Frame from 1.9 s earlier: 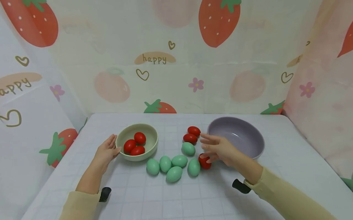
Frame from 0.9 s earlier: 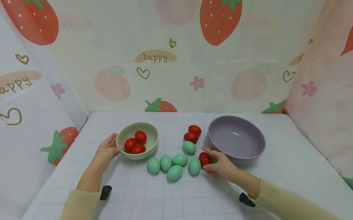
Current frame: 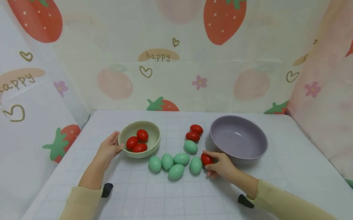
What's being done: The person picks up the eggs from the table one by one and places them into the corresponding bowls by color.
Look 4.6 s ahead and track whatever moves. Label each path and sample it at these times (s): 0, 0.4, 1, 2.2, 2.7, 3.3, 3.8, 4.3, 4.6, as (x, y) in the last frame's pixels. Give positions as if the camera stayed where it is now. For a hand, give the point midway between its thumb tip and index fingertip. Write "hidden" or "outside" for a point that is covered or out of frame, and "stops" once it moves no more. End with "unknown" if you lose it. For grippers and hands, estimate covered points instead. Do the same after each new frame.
red egg: (207, 160) (208, 159) (209, 156) (191, 144) (182, 140) (174, 137) (165, 135) (156, 135) (151, 134)
right hand: (201, 156) (202, 155) (202, 152) (186, 140) (177, 137) (170, 133) (162, 131) (153, 131) (148, 132)

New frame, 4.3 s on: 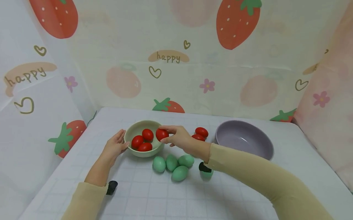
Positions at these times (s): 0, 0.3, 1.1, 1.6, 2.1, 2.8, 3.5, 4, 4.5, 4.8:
red egg: (162, 135) (156, 134) (151, 137) (151, 139) (152, 141) (155, 142) stops
right hand: (159, 132) (153, 132) (150, 136) (150, 137) (151, 135) (160, 129) (187, 126) (194, 129) (194, 133) (194, 134)

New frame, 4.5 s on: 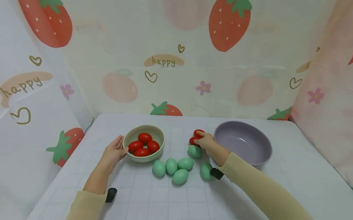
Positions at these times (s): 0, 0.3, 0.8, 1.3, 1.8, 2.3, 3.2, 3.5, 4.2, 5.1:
red egg: (194, 141) (194, 141) (194, 141) (195, 140) (194, 135) (185, 132) (163, 134) (157, 135) (145, 144) (145, 140)
right hand: (192, 135) (192, 136) (191, 137) (191, 136) (190, 131) (182, 128) (161, 129) (155, 131) (143, 138) (153, 132)

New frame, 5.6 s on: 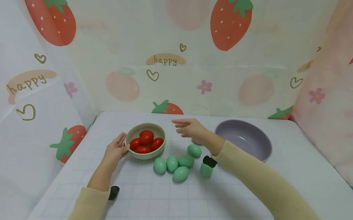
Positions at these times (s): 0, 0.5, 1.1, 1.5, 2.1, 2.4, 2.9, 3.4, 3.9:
red egg: (199, 139) (199, 139) (199, 139) (199, 139) (198, 137) (198, 137) (197, 138) (196, 135) (173, 132)
right hand: (172, 125) (186, 125) (195, 130) (194, 133) (193, 133) (193, 134) (193, 134) (192, 132) (170, 129)

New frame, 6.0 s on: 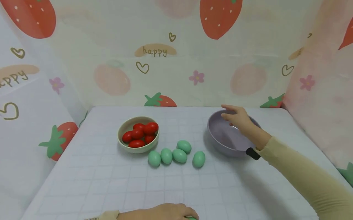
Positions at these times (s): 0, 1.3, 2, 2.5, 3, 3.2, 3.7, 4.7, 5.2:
mint green egg: (190, 218) (191, 213) (194, 199) (200, 174) (206, 161) (206, 158) (210, 148) (218, 134) (225, 127)
left hand: outside (187, 211) (191, 196) (198, 172) (204, 160) (205, 156) (207, 146) (217, 132) (224, 127)
right hand: (216, 110) (250, 124) (250, 124) (248, 122) (250, 124) stops

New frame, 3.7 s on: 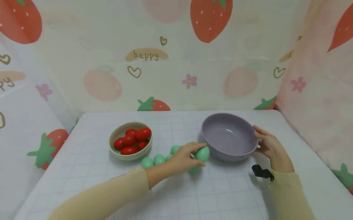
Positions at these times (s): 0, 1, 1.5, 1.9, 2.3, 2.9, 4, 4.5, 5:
mint green egg: (202, 154) (211, 139) (218, 132) (220, 129) (221, 127) (223, 136) (227, 138) stops
left hand: (202, 151) (211, 136) (218, 130) (219, 128) (220, 125) (222, 133) (220, 133) (218, 130) (204, 131)

